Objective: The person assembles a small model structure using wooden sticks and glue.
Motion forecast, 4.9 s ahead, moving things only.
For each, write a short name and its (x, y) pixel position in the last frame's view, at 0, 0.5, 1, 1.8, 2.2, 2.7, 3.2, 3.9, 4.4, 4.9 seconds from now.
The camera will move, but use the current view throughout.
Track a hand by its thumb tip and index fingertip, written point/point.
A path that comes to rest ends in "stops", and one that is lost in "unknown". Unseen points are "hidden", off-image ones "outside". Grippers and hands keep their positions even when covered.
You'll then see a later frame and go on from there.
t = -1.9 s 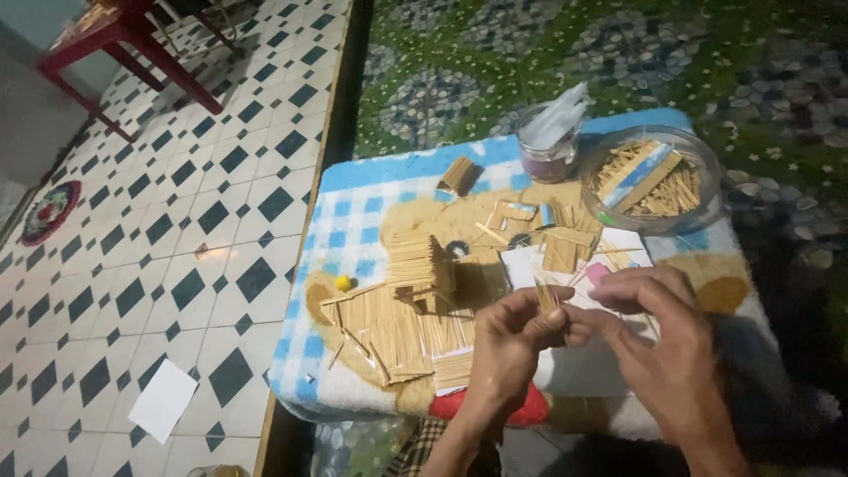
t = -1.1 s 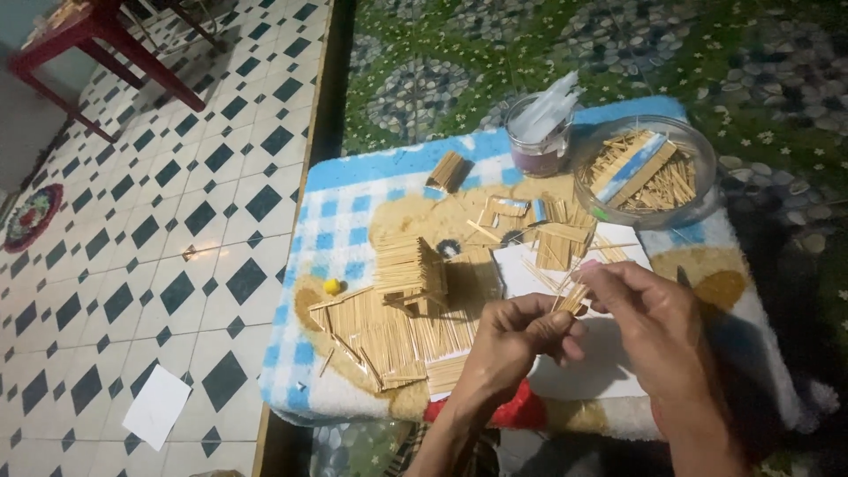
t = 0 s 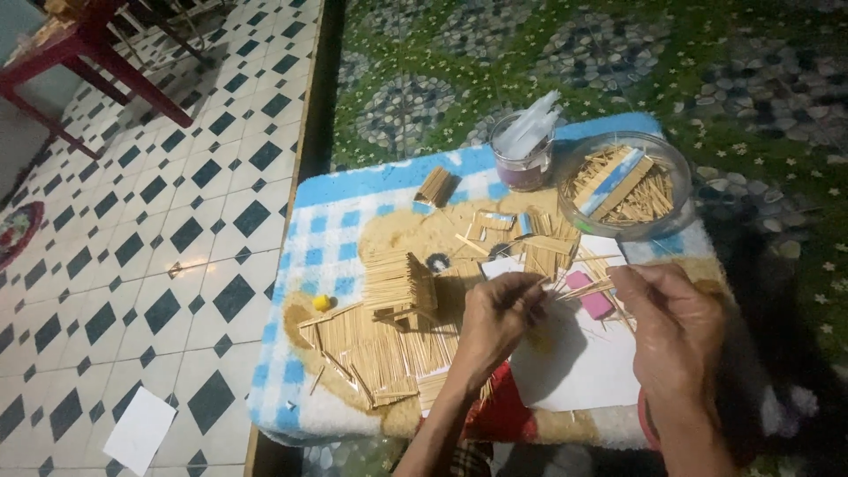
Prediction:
small bunch of thin wooden sticks: (583, 290) (578, 298) (566, 297) (562, 312) (554, 302) (554, 305) (563, 300) (590, 284) (570, 279) (556, 295)
left hand: (540, 293)/(546, 281) (561, 307)/(571, 283) (547, 310)/(561, 324) (544, 321)/(559, 334) (532, 315)/(545, 324) (536, 320)/(548, 315) (539, 311)/(550, 310) (542, 298)/(547, 265) (542, 299)/(550, 294) (539, 309)/(545, 309)
right hand: (619, 281)/(620, 275) (597, 288)/(597, 287) (631, 272)/(606, 269) (575, 307)/(575, 276) (584, 303)/(577, 287) (578, 304)/(570, 292) (591, 297)/(586, 286) (623, 285)/(624, 274) (620, 281)/(618, 274) (579, 295)/(577, 285)

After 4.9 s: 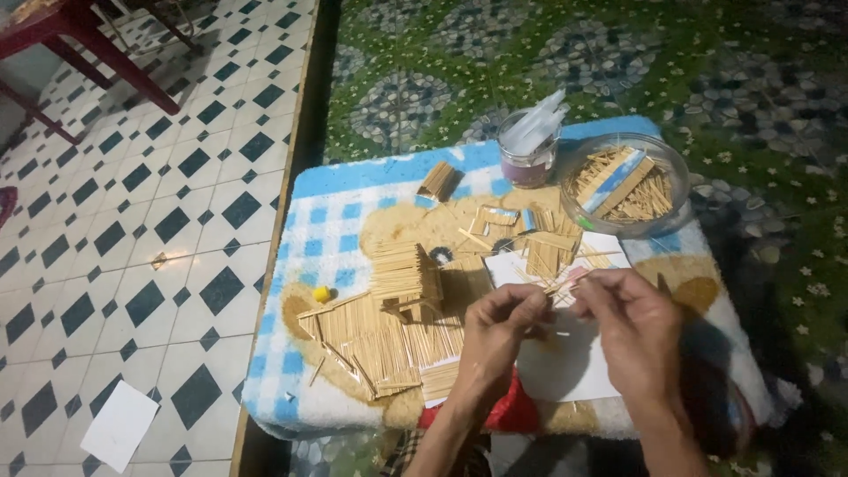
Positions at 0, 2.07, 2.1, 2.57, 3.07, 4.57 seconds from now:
small bunch of thin wooden sticks: (560, 290) hidden hidden hidden hidden (510, 341)

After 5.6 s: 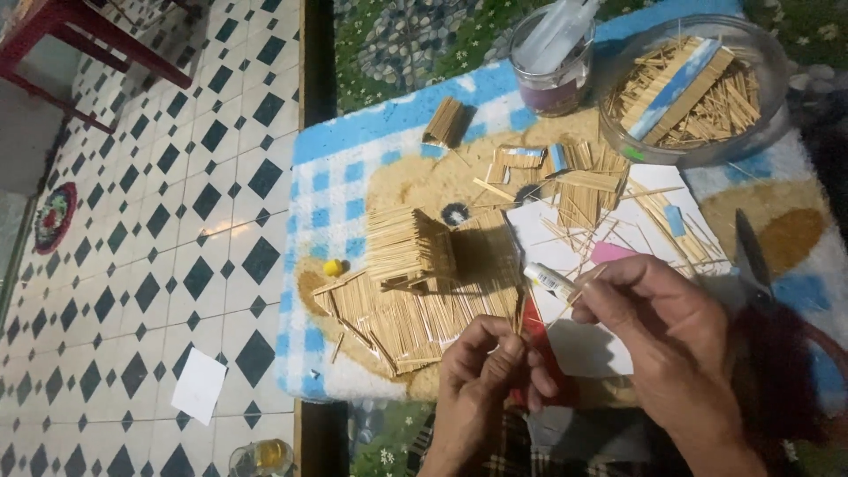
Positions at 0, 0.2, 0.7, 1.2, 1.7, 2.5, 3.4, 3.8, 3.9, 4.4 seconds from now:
small bunch of thin wooden sticks: (518, 319) (515, 318) (492, 361) (473, 364) (477, 372) (476, 362) (475, 356) stops
single thin wooden stick: (563, 309) (548, 318) (492, 274) (459, 253) (503, 212) (439, 215) (433, 219) stops
left hand: (516, 339)/(521, 340) (516, 339)/(520, 341) (491, 377)/(493, 387) (475, 381)/(477, 388) (477, 391)/(481, 394) (478, 379)/(481, 382) (475, 374)/(480, 376) stops
right hand: (592, 298)/(583, 289) (574, 316)/(567, 306) (512, 268)/(509, 257) (467, 250)/(468, 242) (515, 218)/(513, 214) (449, 220)/(447, 214) (444, 224)/(442, 221) stops

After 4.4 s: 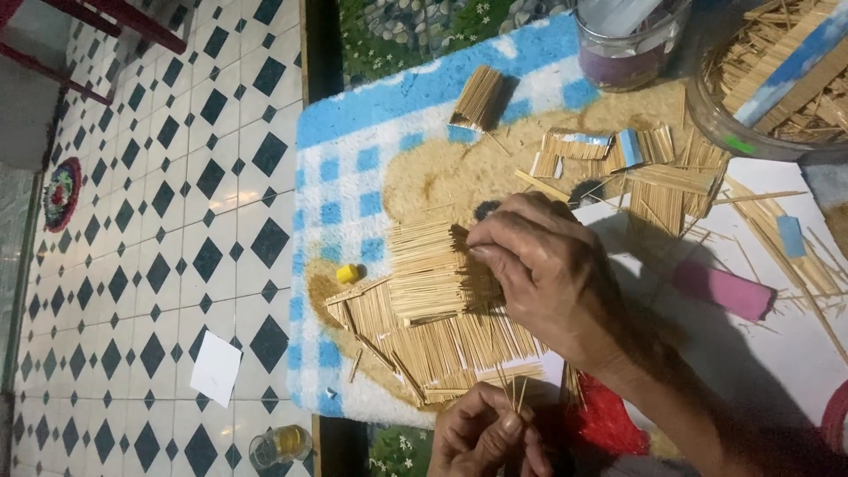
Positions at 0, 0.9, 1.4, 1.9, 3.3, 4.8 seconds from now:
small bunch of thin wooden sticks: (515, 395) (515, 394) (515, 395) (518, 397) (514, 375) (515, 377)
left hand: (515, 414)/(523, 419) (516, 416)/(522, 419) (517, 417)/(522, 419) (519, 418)/(528, 421) (518, 397)/(519, 401) (521, 401)/(522, 399)
right hand: (483, 248)/(479, 246) (488, 260)/(481, 257) (492, 260)/(478, 257) (498, 258)/(481, 250) (535, 337)/(529, 327) (509, 231)/(503, 225)

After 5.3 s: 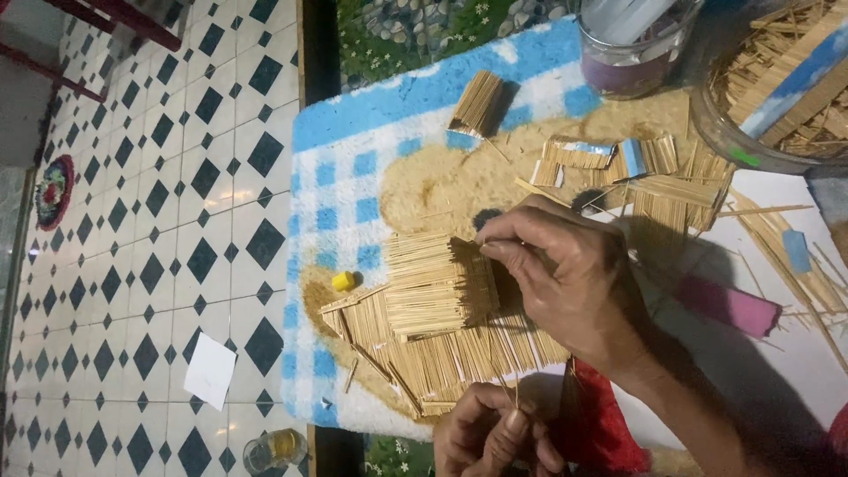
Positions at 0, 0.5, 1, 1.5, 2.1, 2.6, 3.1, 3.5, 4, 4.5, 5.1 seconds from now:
small bunch of thin wooden sticks: (514, 392) (513, 392) (513, 393) (512, 395) (514, 388) (554, 379) (538, 386) (522, 389) (518, 387) stops
single thin wooden stick: hidden hidden hidden hidden hidden (567, 370) (541, 276) (493, 242) (475, 251) stops
left hand: (520, 414)/(523, 416) (516, 412)/(523, 417) (518, 416)/(521, 417) (516, 418)/(521, 419) (519, 415)/(518, 416) (555, 407)/(549, 406) (545, 405)/(545, 405) (532, 410)/(532, 409) (527, 407)/(532, 405) (525, 408)/(531, 409) (522, 410)/(522, 404)
right hand: (494, 251)/(487, 245) (490, 256)/(482, 250) (488, 261)/(477, 252) (487, 266)/(475, 257) (545, 335)/(534, 321) (563, 393)/(562, 391) (549, 274)/(550, 264) (500, 246)/(497, 239) (488, 259)/(485, 250) (487, 259)/(484, 252) (501, 269)/(483, 251)

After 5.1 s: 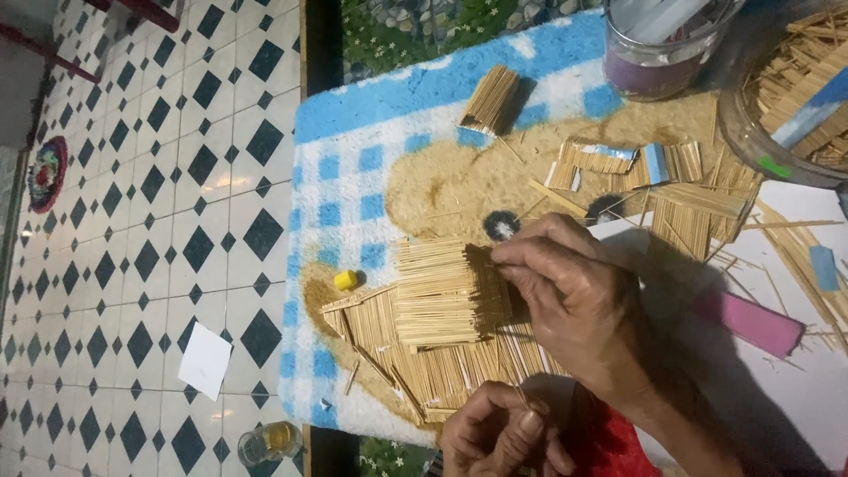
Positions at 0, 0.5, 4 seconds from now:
small bunch of thin wooden sticks: (523, 396) (523, 399) outside
left hand: (531, 421)/(530, 414) (533, 421)/(534, 420) outside
right hand: (515, 275)/(498, 256) (505, 277)/(498, 269) outside

